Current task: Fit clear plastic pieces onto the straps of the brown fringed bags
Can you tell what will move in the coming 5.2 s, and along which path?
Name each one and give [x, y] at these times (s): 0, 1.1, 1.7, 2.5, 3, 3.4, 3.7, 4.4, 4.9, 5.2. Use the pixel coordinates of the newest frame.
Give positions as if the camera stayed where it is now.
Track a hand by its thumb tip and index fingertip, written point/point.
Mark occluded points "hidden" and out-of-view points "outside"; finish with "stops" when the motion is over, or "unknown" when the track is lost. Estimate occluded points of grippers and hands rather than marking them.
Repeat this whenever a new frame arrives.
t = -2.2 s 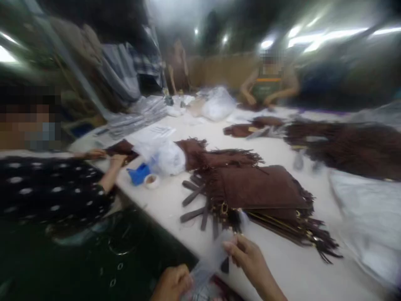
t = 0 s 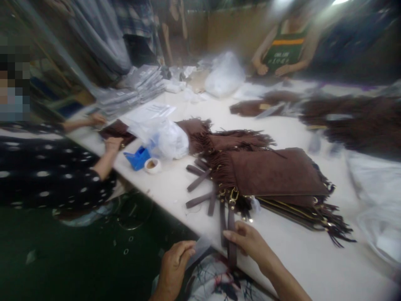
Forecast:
clear plastic sleeve: [200, 248] [202, 257] [212, 251] [207, 237] [210, 228] [227, 213] [231, 211] [230, 206] [232, 203] [235, 204]
brown fringed bag: [271, 173] [272, 173] [272, 173] [272, 172] [271, 172] [276, 173] [278, 173] [281, 172] stops
left hand: [192, 250]/[196, 248] [196, 254]/[196, 260] [207, 250]/[206, 256] [211, 236]/[208, 242] [214, 229]/[210, 233] [231, 206]/[230, 205] [237, 202]/[233, 203] [238, 200]/[233, 203] [238, 190]/[238, 196] [239, 190]/[237, 196]
right hand: [225, 231]/[238, 238] [222, 223]/[232, 230] [223, 224]/[232, 232] [240, 200]/[235, 200] [235, 197]/[232, 201] [238, 196]/[234, 203] [241, 196]/[235, 202] [243, 197]/[235, 199] [243, 197]/[234, 200] [243, 200]/[236, 200]

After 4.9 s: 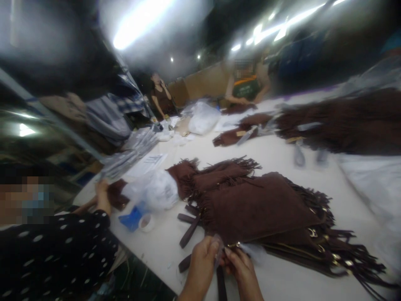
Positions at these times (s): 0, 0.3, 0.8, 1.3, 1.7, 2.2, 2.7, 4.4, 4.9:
clear plastic sleeve: [217, 259] [220, 260] [212, 287] [210, 298] [212, 289] [216, 282] [218, 278] hidden hidden
brown fringed bag: [257, 209] [259, 209] [256, 207] [250, 213] [252, 211] [252, 210] [252, 211] hidden hidden
left hand: [219, 241]/[222, 248] [220, 240]/[221, 247] [212, 247]/[213, 249] [214, 255]/[214, 256] [215, 254]/[214, 256] [215, 254]/[219, 253] [217, 253]/[215, 256] unknown
right hand: [227, 247]/[223, 252] [226, 254]/[225, 252] [222, 249]/[221, 253] [220, 263]/[224, 259] [223, 259]/[224, 260] [223, 255]/[224, 255] [224, 262]/[221, 257] unknown

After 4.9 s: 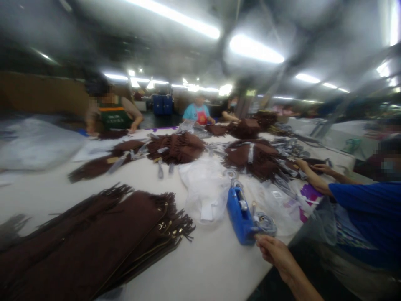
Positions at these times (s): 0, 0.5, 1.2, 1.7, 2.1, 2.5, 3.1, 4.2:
brown fringed bag: hidden [98, 249] [93, 252] [94, 252] [87, 257] [83, 259] [94, 252] [96, 250]
right hand: [259, 234]/[259, 244] outside outside outside outside outside outside outside

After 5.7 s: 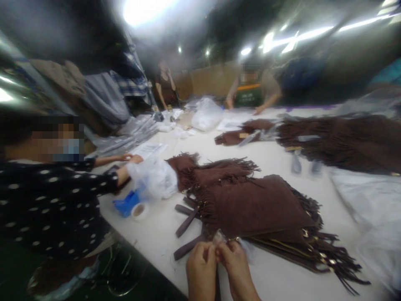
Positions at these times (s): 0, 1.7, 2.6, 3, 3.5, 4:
clear plastic sleeve: [218, 244] [216, 277] [214, 279] [211, 280] [207, 280] [210, 276]
right hand: [216, 237]/[219, 246] [219, 240]/[222, 252] [229, 254]/[226, 248] [220, 247]/[220, 247] [225, 243]/[217, 252] [232, 255]/[221, 255]

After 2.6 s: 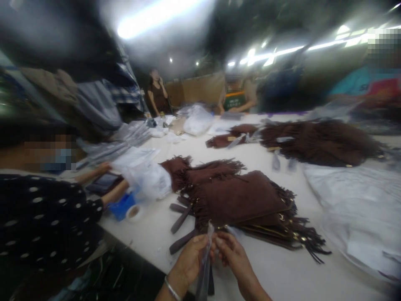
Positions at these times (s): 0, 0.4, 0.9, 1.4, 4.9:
right hand: [218, 238]/[217, 235] [210, 233]/[211, 236] [215, 230]/[208, 239] [220, 238]/[212, 242] [293, 224]/[285, 220]

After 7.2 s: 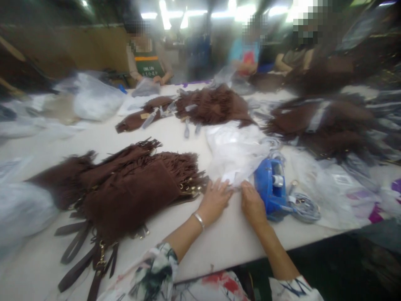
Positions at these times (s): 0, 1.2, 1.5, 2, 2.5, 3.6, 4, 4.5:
clear plastic sleeve: [238, 183] [245, 199] [240, 214] [226, 238] [221, 249] [138, 278] outside outside
left hand: [227, 202]/[232, 193] [216, 197]/[222, 189] [220, 217]/[227, 207] [207, 239]/[215, 228] [204, 257]/[214, 239] [137, 281]/[145, 284] [111, 282]/[114, 292] outside/[88, 296]
right hand: [244, 194]/[239, 182] [238, 230]/[241, 214] [240, 248]/[241, 228] [240, 272]/[230, 261] [233, 267]/[228, 248] [146, 261]/[153, 269] [112, 278]/[121, 281] [63, 300]/[82, 294]

